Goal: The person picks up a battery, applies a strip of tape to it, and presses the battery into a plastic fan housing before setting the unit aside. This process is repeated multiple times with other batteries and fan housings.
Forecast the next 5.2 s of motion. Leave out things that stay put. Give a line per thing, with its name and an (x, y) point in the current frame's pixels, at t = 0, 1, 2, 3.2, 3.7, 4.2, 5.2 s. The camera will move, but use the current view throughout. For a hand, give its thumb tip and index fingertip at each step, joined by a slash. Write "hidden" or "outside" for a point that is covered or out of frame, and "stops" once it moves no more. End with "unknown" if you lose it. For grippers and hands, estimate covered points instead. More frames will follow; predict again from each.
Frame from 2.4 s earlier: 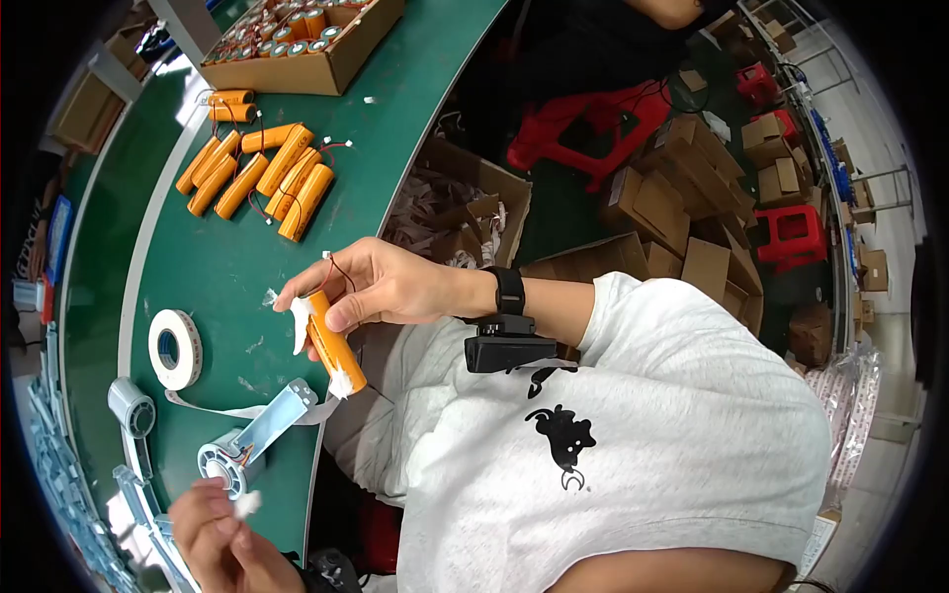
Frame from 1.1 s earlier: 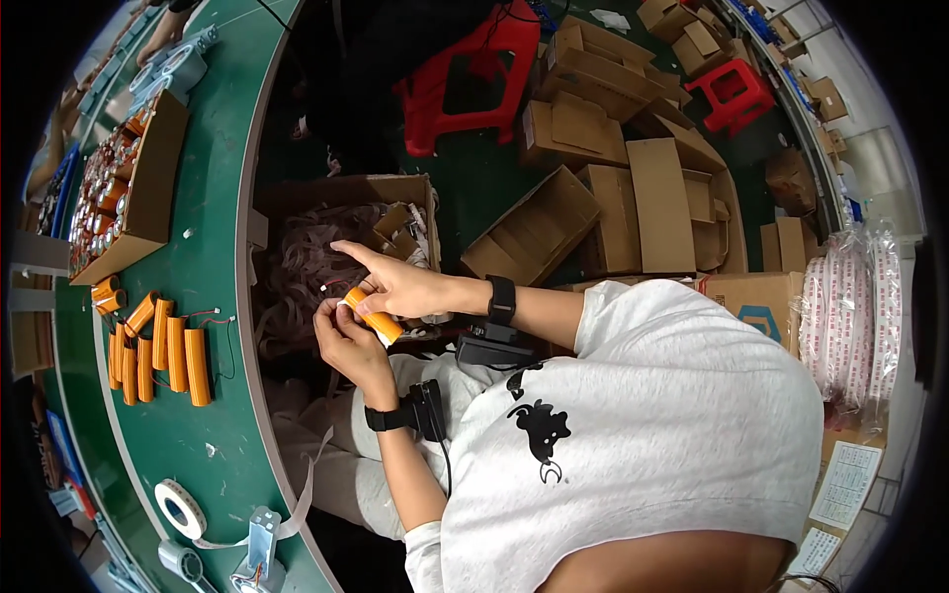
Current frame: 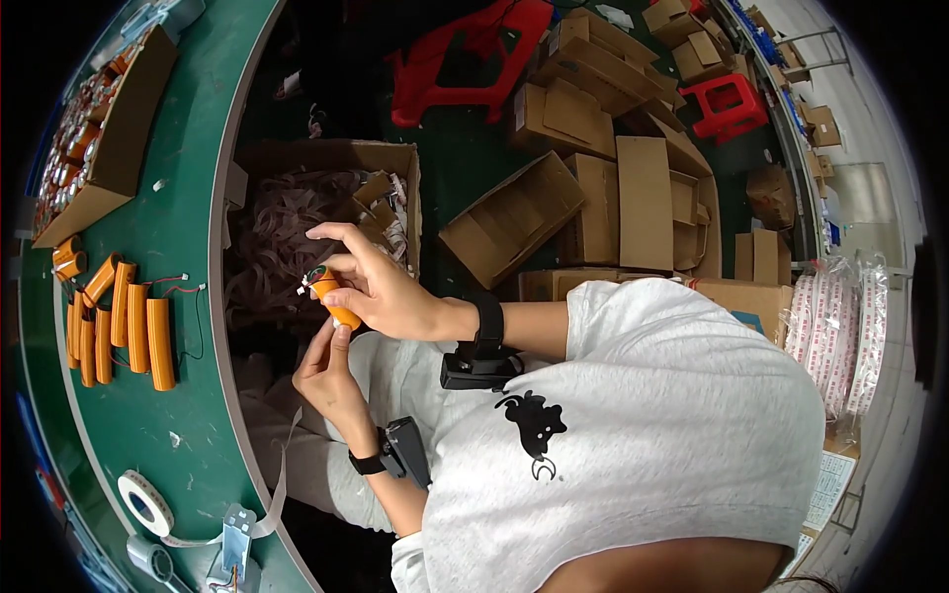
orange battery with wires: (337, 301) (353, 311) (439, 267) (436, 267) (438, 265) (424, 270) (424, 274)
left hand: (337, 326)/(329, 312) (350, 338)/(353, 336) (288, 325)/(291, 310) (294, 339)/(295, 332) (296, 335)/(291, 334) (273, 334)/(267, 329) (289, 328)/(291, 329)
right hand: (327, 294)/(315, 233) (345, 306)/(329, 265) (431, 251)/(427, 244) (428, 251)/(422, 243) (429, 251)/(423, 243) (414, 258)/(409, 251) (413, 262)/(409, 257)

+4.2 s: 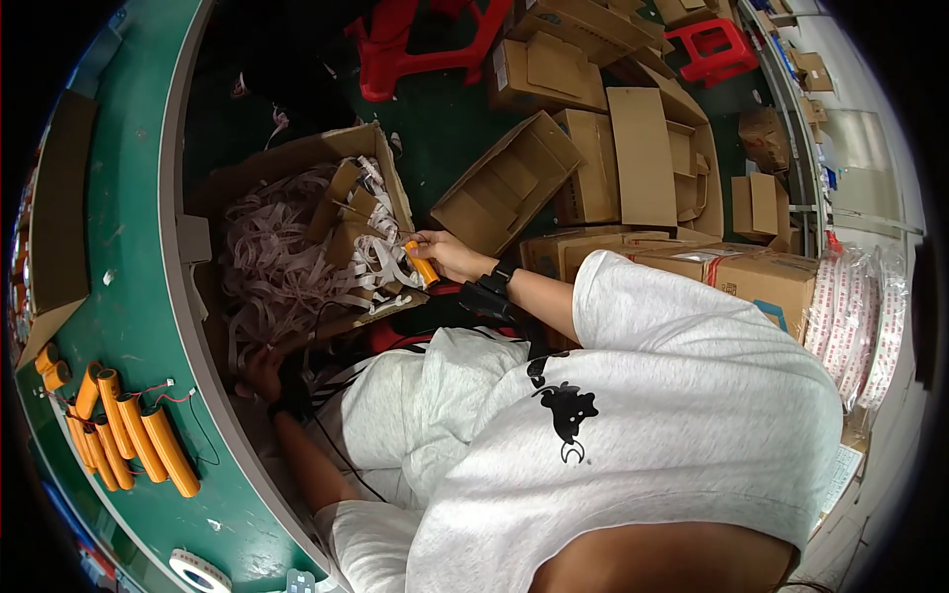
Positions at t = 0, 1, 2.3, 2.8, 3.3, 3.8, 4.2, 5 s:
orange battery with wires: (421, 262) (422, 266) (424, 268) (430, 264) (420, 269) (338, 290) (320, 260) (330, 209)
left hand: (274, 349)/(267, 344) (289, 340)/(291, 340) (281, 347)/(280, 343) (274, 352)/(272, 348) (257, 338)/(252, 328) (326, 364)/(277, 331) (363, 412)/(303, 377) (354, 439)/(308, 416)
right hand: (409, 251)/(402, 244) (408, 256)/(402, 250) (410, 259)/(407, 253) (418, 255)/(414, 248) (409, 259)/(403, 252) (324, 320)/(322, 306) (307, 296)/(312, 288) (319, 233)/(331, 231)

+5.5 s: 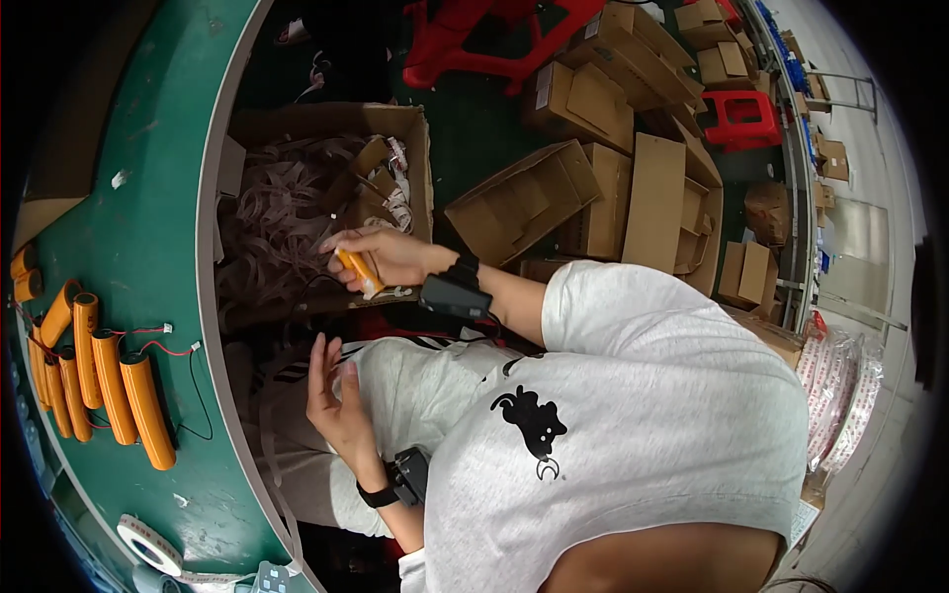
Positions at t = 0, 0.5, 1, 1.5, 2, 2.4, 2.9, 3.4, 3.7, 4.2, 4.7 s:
orange battery with wires: (359, 268) (353, 316) (360, 286) (353, 307) (347, 292) (362, 336) (343, 314) (432, 245) (416, 252) (422, 253) (416, 261)
left hand: (343, 367)/(317, 342) (353, 348)/(346, 340) (351, 340)/(343, 327) (351, 337)/(347, 332) (370, 352)/(367, 349) (324, 347)/(316, 333) (339, 333)/(340, 331) (270, 289)/(270, 299) (271, 279)/(274, 289) (266, 275)/(268, 280) (259, 278)/(264, 282)
right hand: (339, 240)/(324, 250) (335, 283)/(307, 252) (339, 264)/(335, 220) (336, 311)/(334, 263) (335, 303)/(331, 257) (359, 336)/(319, 277) (349, 321)/(325, 262) (428, 252)/(428, 207) (413, 265)/(404, 230) (412, 266)/(405, 235) (405, 275)/(397, 249)

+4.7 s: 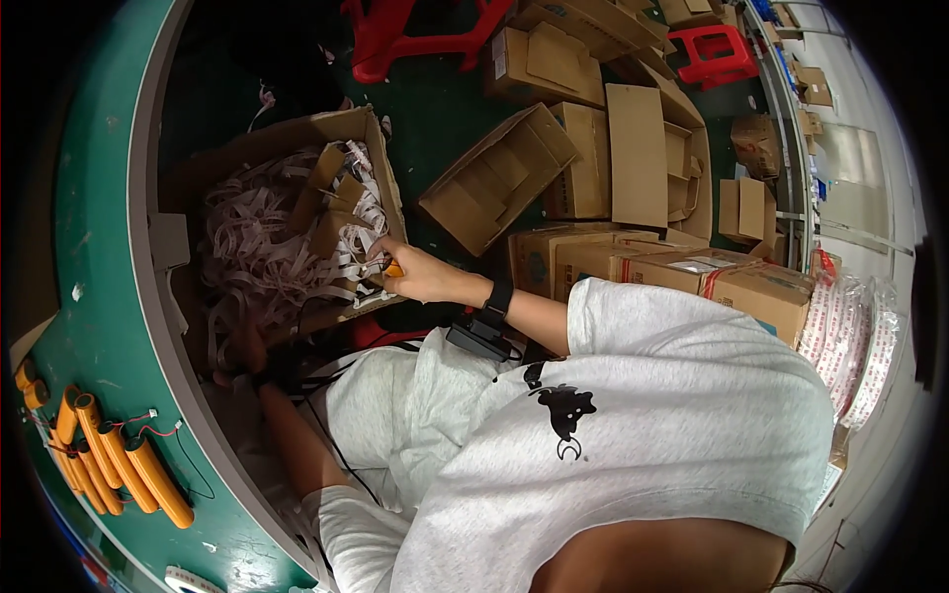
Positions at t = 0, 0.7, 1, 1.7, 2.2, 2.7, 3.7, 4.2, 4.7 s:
orange battery with wires: (391, 268) (363, 243) (377, 301) (190, 582) outside outside (256, 573) outside outside
roll of white foam tape: (193, 583) (193, 583) (193, 583) (193, 583) outside outside outside outside outside
cardboard box of paper strips: (282, 227) (281, 234) (288, 273) stops
left hand: (250, 312)/(256, 314) (275, 293)/(276, 297) (358, 360)/(315, 319) outside outside outside outside outside outside
right hand: (383, 284)/(371, 260) (358, 267)/(342, 244) (353, 289)/(331, 284) outside/(199, 586) outside outside outside/(277, 582) outside outside

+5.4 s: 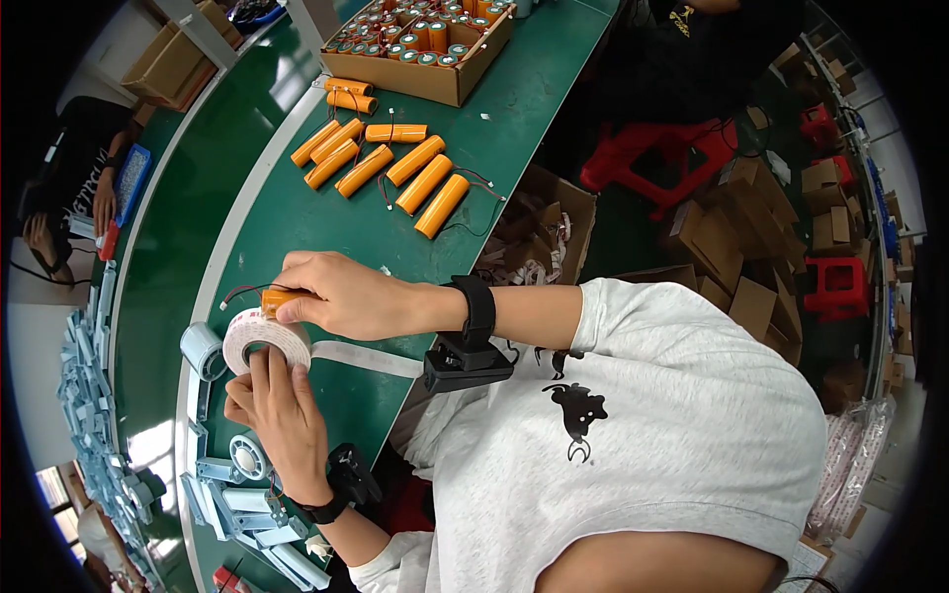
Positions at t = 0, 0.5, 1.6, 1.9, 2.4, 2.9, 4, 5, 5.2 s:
orange battery with wires: (285, 302) (277, 263) (346, 205) (323, 354) (332, 404) hidden hidden (362, 394) (344, 374)
roll of white foam tape: (265, 345) (259, 354) (322, 251) stops
light blue fan housing: (258, 463) (258, 463) (283, 467) (314, 419) (313, 431) (301, 441) (305, 426) stops
left hand: (299, 368)/(275, 354) (304, 352)/(275, 360) (255, 446)/(223, 419) (293, 426)/(251, 405) (309, 411)/(296, 402) (302, 410)/(298, 407) (304, 412)/(296, 401) (302, 413)/(293, 397) (304, 414)/(290, 393)
right hand: (283, 324)/(276, 311) (268, 258)/(274, 263) (335, 199)/(316, 172) (313, 353)/(280, 337) (343, 409)/(326, 402) (349, 413)/(335, 413) (371, 424)/(361, 426) (382, 403)/(365, 401) (365, 394)/(338, 354)

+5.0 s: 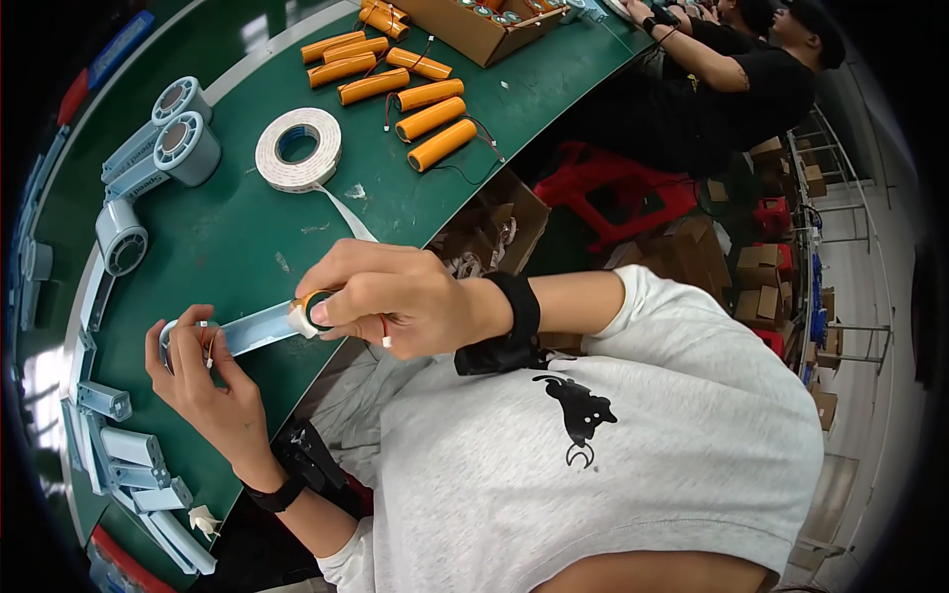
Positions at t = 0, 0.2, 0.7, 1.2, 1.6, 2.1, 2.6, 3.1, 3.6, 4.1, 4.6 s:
orange battery with wires: (313, 310) (320, 255) hidden hidden hidden hidden (359, 329) (258, 333) hidden hidden hidden
light blue fan housing: (237, 335) (231, 338) (259, 339) (265, 337) (272, 337) (267, 339) (277, 331) (229, 336) (233, 332) (233, 328) (213, 326)
left hand: (213, 337)/(208, 313) (216, 338)/(206, 306) (249, 381)/(249, 349) (261, 386)/(251, 363) (271, 375)/(260, 362) (262, 374)/(250, 366) (250, 347)/(242, 341) (219, 326)/(219, 304) (205, 309)/(208, 297) (189, 291)/(182, 273) (164, 289)/(158, 273)
right hand: (330, 332)/(322, 314) (333, 296)/(331, 215) (372, 362)/(358, 346) (379, 367)/(363, 348) (376, 368)/(359, 350) (373, 366)/(359, 349) (376, 339)/(337, 332) (278, 343)/(249, 332) (292, 324)/(261, 333) (260, 325)/(233, 333) (222, 321)/(209, 316)

